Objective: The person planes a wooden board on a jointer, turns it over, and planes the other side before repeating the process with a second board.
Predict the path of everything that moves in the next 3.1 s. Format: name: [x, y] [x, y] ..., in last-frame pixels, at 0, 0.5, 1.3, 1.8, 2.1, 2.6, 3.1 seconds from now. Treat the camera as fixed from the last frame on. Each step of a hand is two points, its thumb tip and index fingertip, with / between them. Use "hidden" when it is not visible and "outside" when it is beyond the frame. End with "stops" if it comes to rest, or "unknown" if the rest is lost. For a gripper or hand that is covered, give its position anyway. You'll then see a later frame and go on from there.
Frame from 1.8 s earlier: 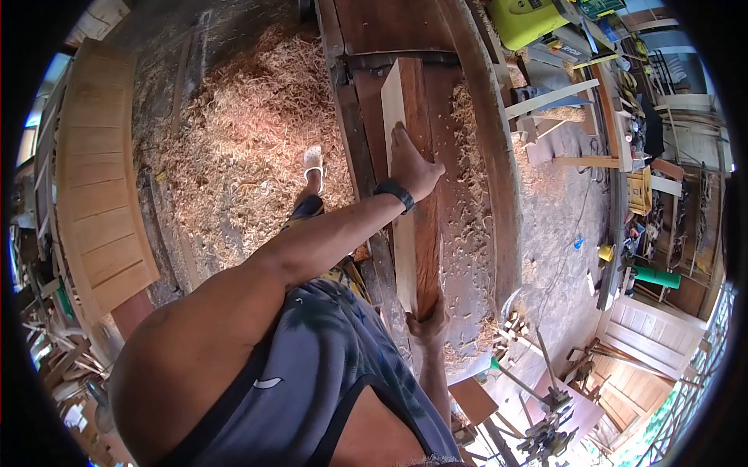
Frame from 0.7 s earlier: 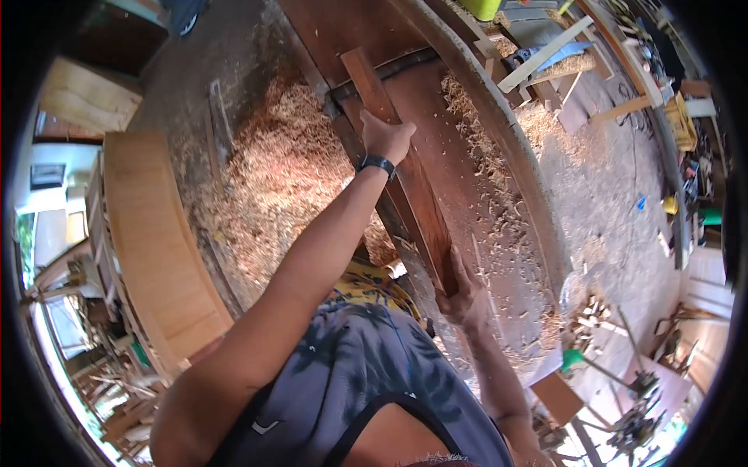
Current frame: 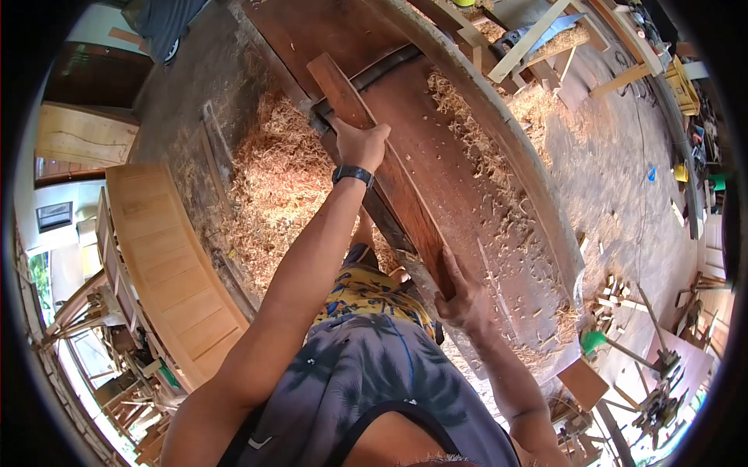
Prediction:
thick wooden board: [393, 172] [379, 158] [362, 146] [354, 136] [347, 125] [338, 108] [321, 89]
left hand: [384, 124]/[345, 115] [373, 113]/[335, 111] [364, 98]/[328, 96] [355, 85]/[324, 87] [349, 75]/[319, 78] [340, 60]/[306, 63] [317, 43]/[291, 46]
right hand: [443, 294]/[446, 249] [435, 282]/[441, 233] [428, 261]/[435, 212] [416, 244]/[423, 193] [407, 231]/[414, 177] [395, 206]/[397, 150] [373, 178]/[374, 121]

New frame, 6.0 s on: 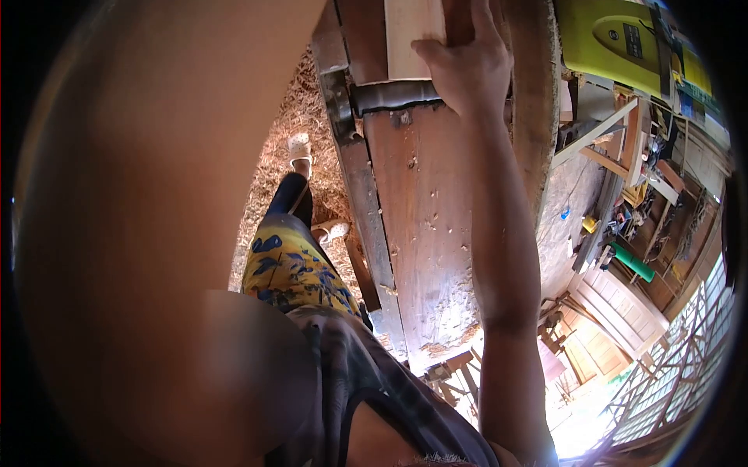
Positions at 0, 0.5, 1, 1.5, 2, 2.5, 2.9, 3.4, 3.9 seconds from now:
thick wooden board: hidden hidden [415, 86] [405, 314] [451, 307] [434, 317] [446, 315] [449, 312] [452, 306]

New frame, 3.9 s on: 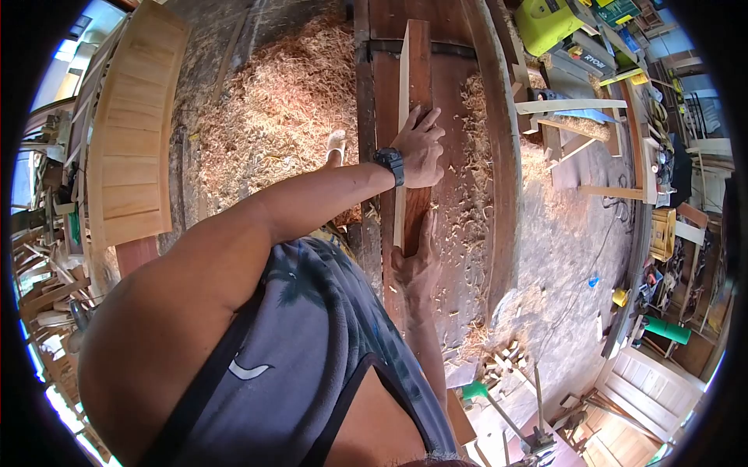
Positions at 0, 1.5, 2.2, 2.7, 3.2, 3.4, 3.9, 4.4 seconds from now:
thick wooden board: [416, 133] [410, 105] [407, 95] [405, 84] [403, 71] [403, 65] [402, 50] [399, 35]
left hand: [437, 171]/[432, 155] [438, 136]/[431, 127] [438, 120]/[430, 112] [437, 109]/[429, 101] [436, 95]/[428, 89] [435, 88]/[428, 83] [434, 70]/[426, 66] unknown
right hand: [400, 248]/[434, 211] [404, 217]/[435, 174] [405, 202]/[436, 160] [405, 188]/[436, 146] [404, 175]/[435, 135] [404, 167]/[433, 126] [405, 145]/[432, 106] [401, 123]/[431, 85]

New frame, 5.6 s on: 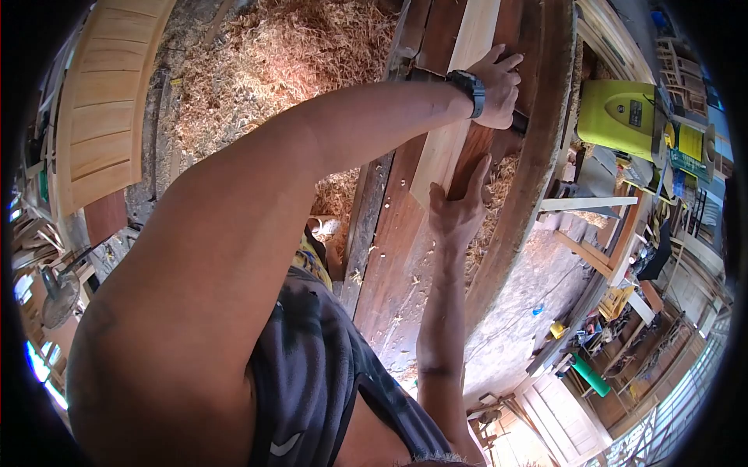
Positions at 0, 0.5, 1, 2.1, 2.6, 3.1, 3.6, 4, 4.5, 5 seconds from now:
thick wooden board: [476, 72] [481, 52] [483, 40] [483, 34] [483, 33] [485, 27] [486, 21] [489, 3] outside outside
left hand: [507, 109]/[498, 96] [511, 87]/[503, 76] [515, 68]/[512, 54] [523, 33]/[517, 20] [524, 20]/[518, 9] [526, 14]/[519, 2] [526, 7]/outside unknown
right hand: [437, 185]/[491, 157] [448, 163]/[497, 135] [457, 143]/[503, 113] [471, 93]/[513, 68] [469, 74]/[512, 55] [472, 62]/[514, 43] [472, 52]/[515, 36] unknown

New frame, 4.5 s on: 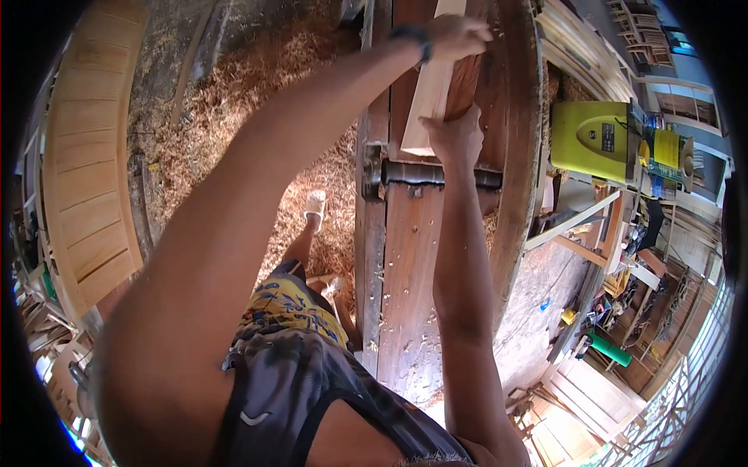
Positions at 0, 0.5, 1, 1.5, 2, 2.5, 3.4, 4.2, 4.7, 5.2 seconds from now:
thick wooden board: [453, 56] [418, 111] [433, 301] [420, 381] [410, 380] [452, 420] [394, 365] [396, 354] [399, 339] [420, 332]
left hand: [472, 53]/[476, 39] [323, 132]/[339, 142] [402, 279]/[413, 273] [413, 412]/[414, 395] [404, 424]/[404, 407] [442, 456]/[467, 435] [400, 379]/[400, 366] [394, 346]/[390, 336] [363, 335]/[375, 321] [411, 309]/[410, 287]
right hand: [425, 121]/[477, 103] [438, 204]/[444, 179] [433, 398]/[437, 364] [416, 429]/[418, 407] [426, 415]/[420, 397] [427, 432]/[415, 419] [408, 404]/[398, 393] [403, 399]/[403, 391] [405, 397]/[409, 390] [380, 380]/[400, 371]

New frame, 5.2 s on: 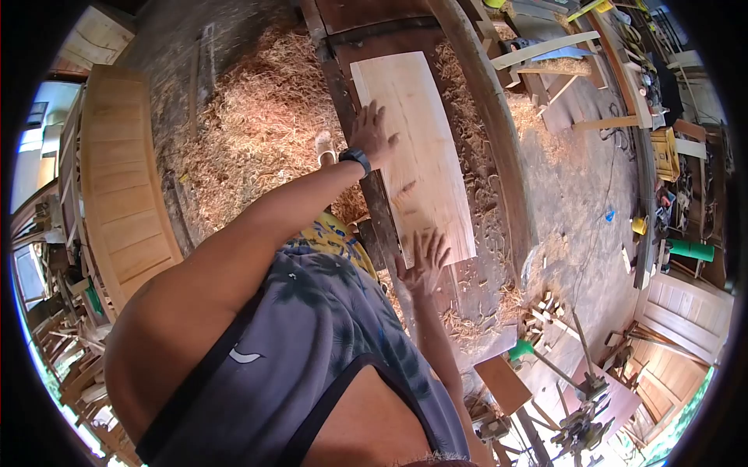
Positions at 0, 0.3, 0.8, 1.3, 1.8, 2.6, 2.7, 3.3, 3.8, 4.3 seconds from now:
thick wooden board: [416, 158] [417, 147] [417, 125] [414, 109] [415, 100] [419, 97] [418, 95] [412, 83] [408, 73] [403, 54]
left hand: [395, 135]/[378, 105] [410, 126]/[389, 98] [408, 105]/[390, 78] unknown
right hand: [399, 253]/[419, 230] [399, 237]/[410, 216] [389, 218]/[403, 195] [380, 198]/[396, 175] [377, 190]/[395, 167] [403, 180]/[431, 159] unknown

